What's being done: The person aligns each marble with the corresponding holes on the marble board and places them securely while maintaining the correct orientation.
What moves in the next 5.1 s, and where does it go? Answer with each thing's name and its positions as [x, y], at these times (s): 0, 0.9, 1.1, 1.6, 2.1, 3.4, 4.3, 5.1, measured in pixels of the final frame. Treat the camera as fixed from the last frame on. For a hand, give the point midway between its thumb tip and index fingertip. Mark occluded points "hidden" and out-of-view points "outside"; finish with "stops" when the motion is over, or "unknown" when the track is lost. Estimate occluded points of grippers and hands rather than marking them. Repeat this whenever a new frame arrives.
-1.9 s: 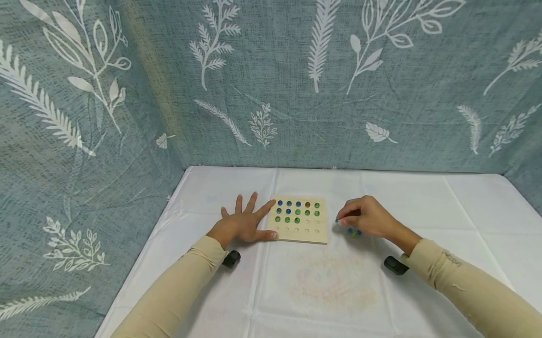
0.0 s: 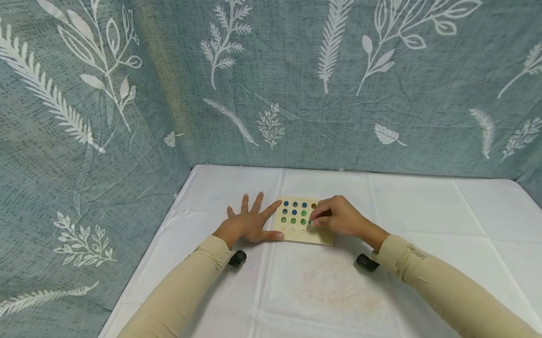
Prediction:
blue glass marble: [310, 223] [300, 223] [298, 223] [293, 224] [290, 224] [282, 228] stops
right hand: [299, 221] [289, 221] [287, 221] [282, 222] [279, 222] [271, 226] [328, 220] [351, 233]

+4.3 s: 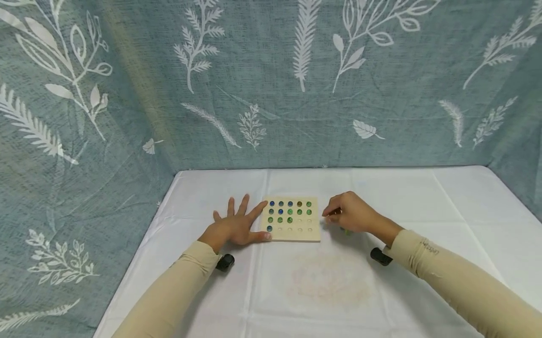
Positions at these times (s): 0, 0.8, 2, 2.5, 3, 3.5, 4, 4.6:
blue glass marble: hidden hidden [342, 226] [332, 227] [318, 228] [304, 228] [295, 228] [288, 228]
right hand: [313, 217] [336, 228] [329, 226] [318, 226] [306, 226] [293, 228] [283, 228] [276, 227]

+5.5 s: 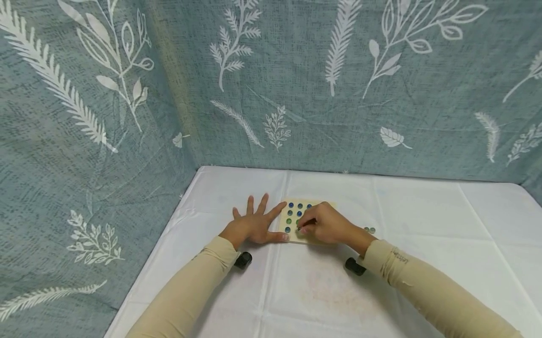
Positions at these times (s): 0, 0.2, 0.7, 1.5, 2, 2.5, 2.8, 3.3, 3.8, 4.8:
pale green glass marble: [373, 230] [373, 230] [373, 230] [373, 230] [373, 230] [374, 229] [373, 228] [361, 228] [346, 226] [321, 224]
right hand: [287, 227] [285, 227] [284, 229] [331, 220] [358, 222] [357, 227] [360, 225] [347, 225] [333, 224] [309, 223]

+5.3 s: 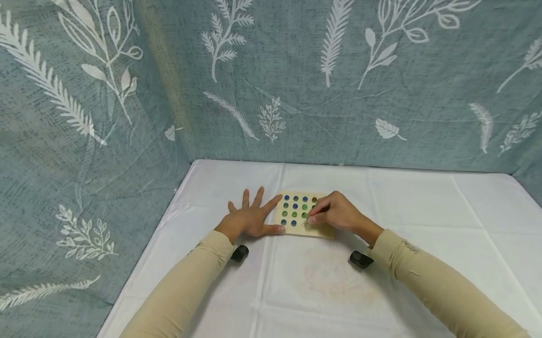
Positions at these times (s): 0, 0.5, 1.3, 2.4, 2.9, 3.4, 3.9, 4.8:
green glass marble: [362, 221] [362, 221] [362, 221] [362, 221] [362, 221] [361, 221] [360, 218] [344, 213]
right hand: [296, 217] [294, 218] [291, 220] [318, 214] [347, 215] [347, 218] [348, 214] [333, 210]

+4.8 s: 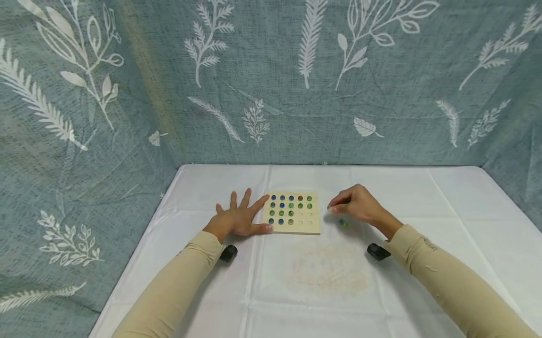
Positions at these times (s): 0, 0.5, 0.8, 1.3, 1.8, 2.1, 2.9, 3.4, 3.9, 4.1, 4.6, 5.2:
green glass marble: [329, 208] [320, 209] [316, 208] [308, 209] [302, 210] [301, 212] stops
right hand: [318, 207] [310, 207] [305, 208] [296, 209] [291, 210] [290, 211] [288, 212] [290, 213] [315, 212] [325, 214] [333, 219] [333, 224]

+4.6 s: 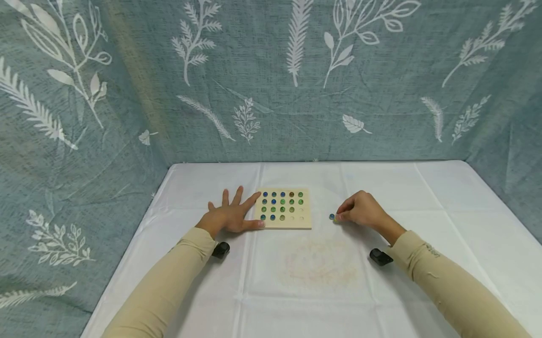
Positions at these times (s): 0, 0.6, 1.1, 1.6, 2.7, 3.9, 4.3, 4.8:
yellow-green glass marble: [336, 221] [337, 221] [338, 220] [338, 218] [323, 207] [302, 207] stops
right hand: [323, 214] [323, 218] [324, 218] [326, 216] [311, 206] [291, 207] stops

